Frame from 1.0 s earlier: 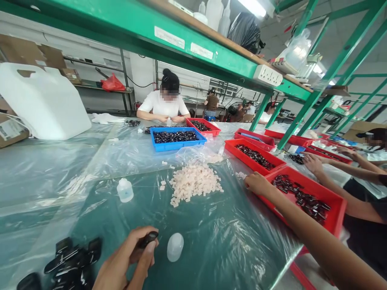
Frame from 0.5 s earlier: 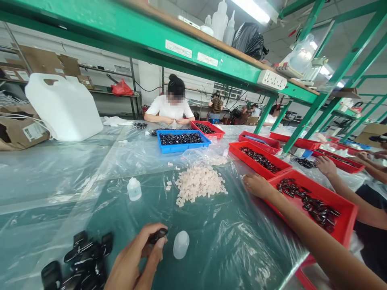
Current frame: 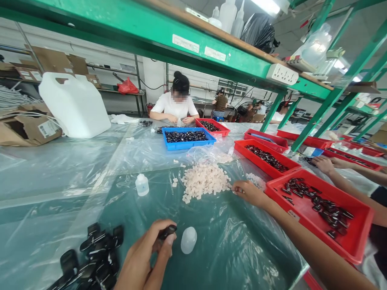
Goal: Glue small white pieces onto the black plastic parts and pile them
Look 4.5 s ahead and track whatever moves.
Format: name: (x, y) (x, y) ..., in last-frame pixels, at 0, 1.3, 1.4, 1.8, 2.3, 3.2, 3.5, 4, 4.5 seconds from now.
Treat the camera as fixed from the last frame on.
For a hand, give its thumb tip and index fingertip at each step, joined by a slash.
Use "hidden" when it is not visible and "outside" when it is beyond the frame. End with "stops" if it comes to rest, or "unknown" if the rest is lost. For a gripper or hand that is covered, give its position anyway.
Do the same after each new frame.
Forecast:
black plastic part: (167, 232) hidden hidden hidden (163, 255) (173, 260) (175, 253) (181, 261) (181, 267)
small translucent white piece: hidden hidden hidden hidden hidden (187, 261) (212, 214) (209, 260) (193, 266)
right hand: (230, 191)/(230, 187) (185, 264)/(179, 237) (228, 199)/(224, 188) (251, 182)/(251, 178) (251, 188)/(252, 183) (188, 258)/(195, 270) (212, 216)/(214, 221) (210, 256)/(212, 263) (192, 262)/(196, 270)

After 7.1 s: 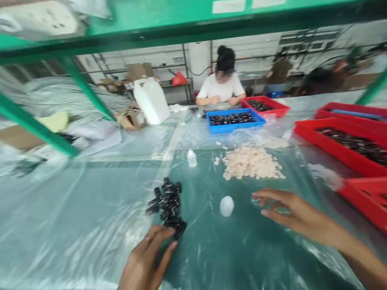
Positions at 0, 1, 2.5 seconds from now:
translucent squeeze glue bottle: (227, 206) (232, 184) (246, 195)
right hand: (261, 208)/(252, 196) (236, 183)/(233, 178) (243, 191)/(235, 176)

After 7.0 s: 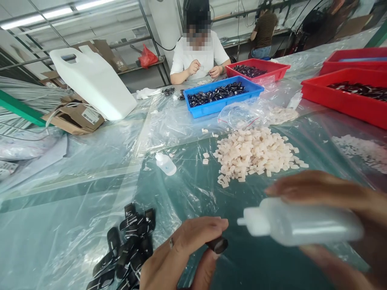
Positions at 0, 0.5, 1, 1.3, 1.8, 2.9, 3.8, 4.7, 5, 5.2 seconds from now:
black plastic part: hidden hidden (201, 256) (200, 272) outside outside outside outside outside outside

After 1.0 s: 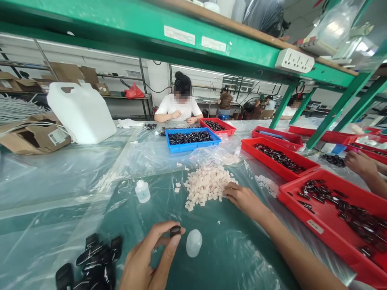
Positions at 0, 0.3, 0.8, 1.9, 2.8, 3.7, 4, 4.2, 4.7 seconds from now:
black plastic part: (175, 231) (174, 236) (173, 244) (172, 262) (176, 250) (190, 272) (192, 276) (196, 280) (197, 287)
small translucent white piece: hidden hidden hidden hidden hidden (196, 274) (199, 276) (202, 282) (202, 288)
left hand: (175, 230)/(178, 223) (176, 236)/(180, 229) (177, 247)/(184, 238) (173, 267)/(186, 264) (180, 253)/(187, 247) (187, 274)/(200, 278) (190, 276)/(202, 285) (192, 280)/outside (189, 287)/outside
right hand: (222, 199)/(222, 195) (224, 200)/(223, 196) (220, 201)/(221, 198) (190, 276)/(168, 254) (250, 184)/(250, 183) (192, 277)/(198, 275) outside/(201, 278) (199, 289)/(203, 281) outside/(202, 289)

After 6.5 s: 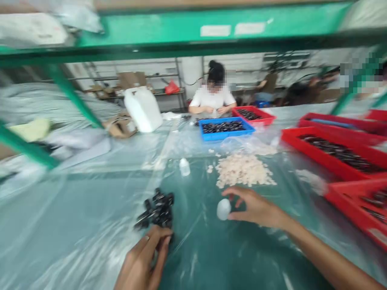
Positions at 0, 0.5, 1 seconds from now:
translucent squeeze glue bottle: (224, 209) (217, 210) (229, 201)
right hand: (228, 220)/(222, 199) (216, 217)/(213, 209) (233, 205)/(225, 191)

